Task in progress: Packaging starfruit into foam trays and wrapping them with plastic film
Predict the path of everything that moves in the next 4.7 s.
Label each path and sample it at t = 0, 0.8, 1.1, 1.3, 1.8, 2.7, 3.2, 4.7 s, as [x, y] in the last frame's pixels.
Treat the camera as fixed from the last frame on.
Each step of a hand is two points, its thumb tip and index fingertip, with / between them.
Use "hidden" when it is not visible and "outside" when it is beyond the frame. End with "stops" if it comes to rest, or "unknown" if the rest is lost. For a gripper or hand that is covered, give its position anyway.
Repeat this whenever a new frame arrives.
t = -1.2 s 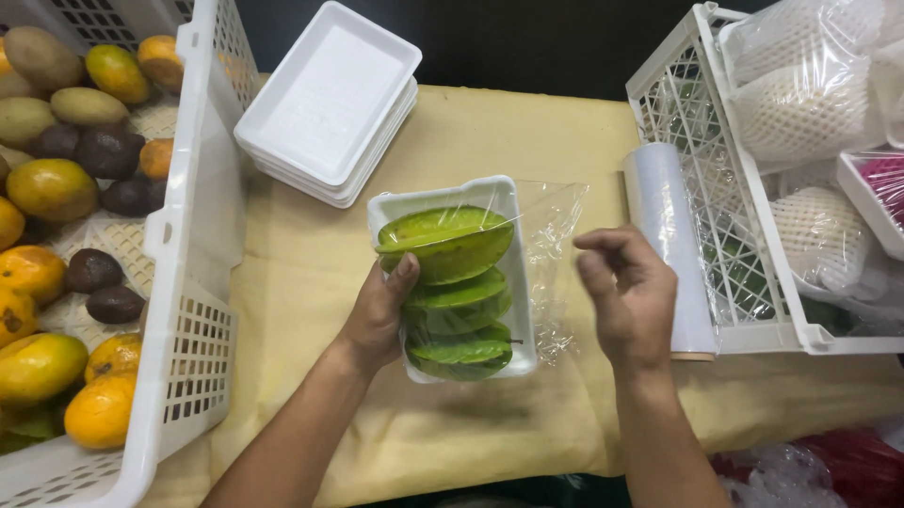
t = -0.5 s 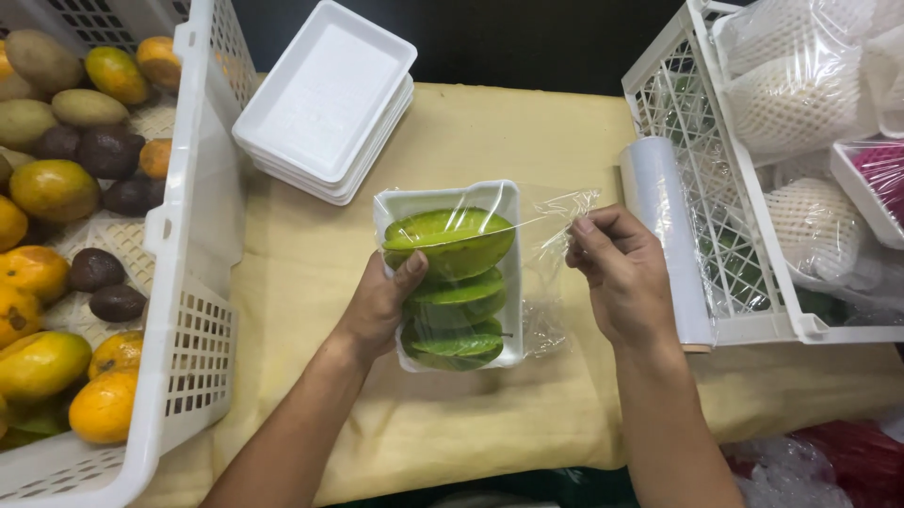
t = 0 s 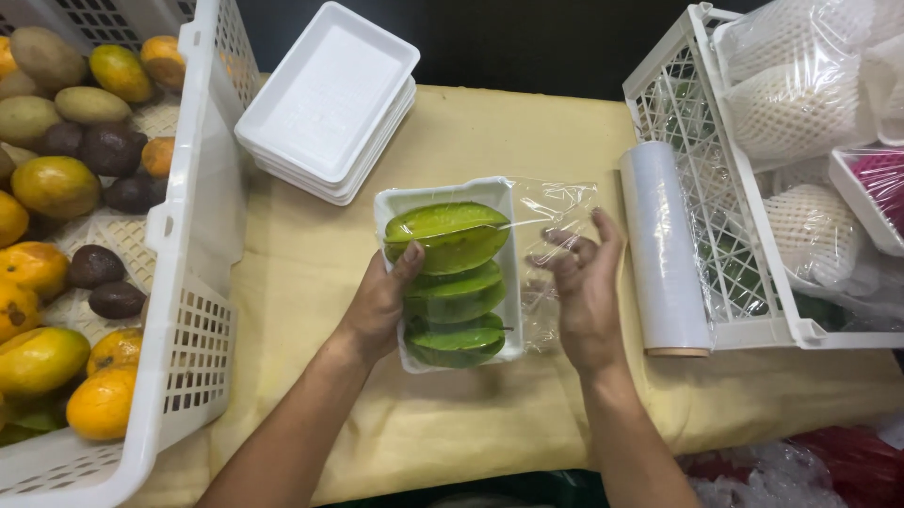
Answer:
foam tray of starfruit in plastic film: [449, 275] [458, 294] [463, 300] [461, 295] [428, 264] [480, 251] [474, 238] [487, 268]
left hand: [427, 241]/[459, 219] [396, 242]/[479, 235] [403, 250]/[487, 241] [399, 247]/[473, 228] [327, 241]/[394, 188] [378, 212]/[421, 189] [375, 219]/[417, 227] [390, 230]/[445, 234]
right hand: [562, 252]/[592, 212] [532, 238]/[495, 258] [525, 242]/[501, 261] [513, 248]/[498, 266] [486, 274]/[486, 264] [571, 233]/[524, 229] [613, 260]/[568, 225] [577, 258]/[538, 259]

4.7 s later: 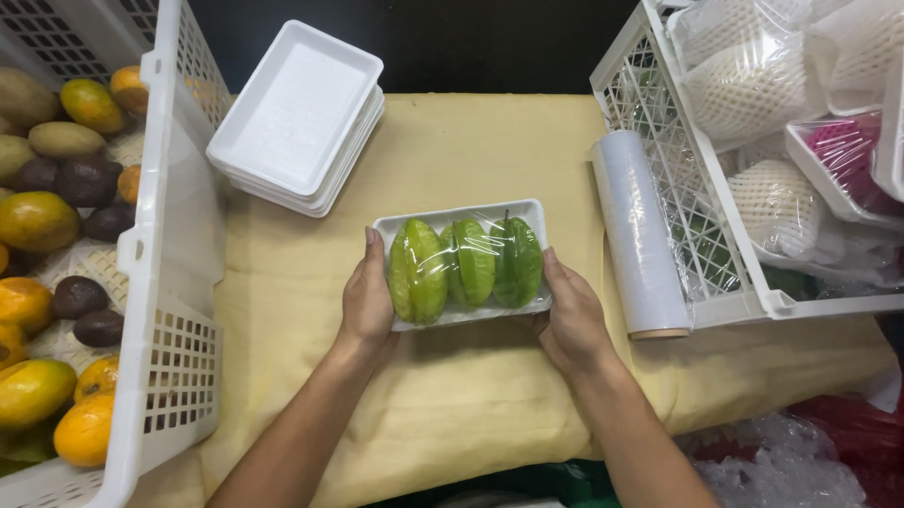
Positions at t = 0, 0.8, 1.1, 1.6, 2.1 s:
foam tray of starfruit in plastic film: [462, 265] [484, 293] [496, 308] [792, 216] outside
left hand: [362, 236]/[418, 235] [418, 244]/[450, 242] [429, 271]/[459, 246] [435, 255]/[457, 249] [437, 253]/[460, 250]
right hand: [548, 249]/[511, 253] [547, 288]/[548, 243] [563, 309]/[559, 266] outside outside

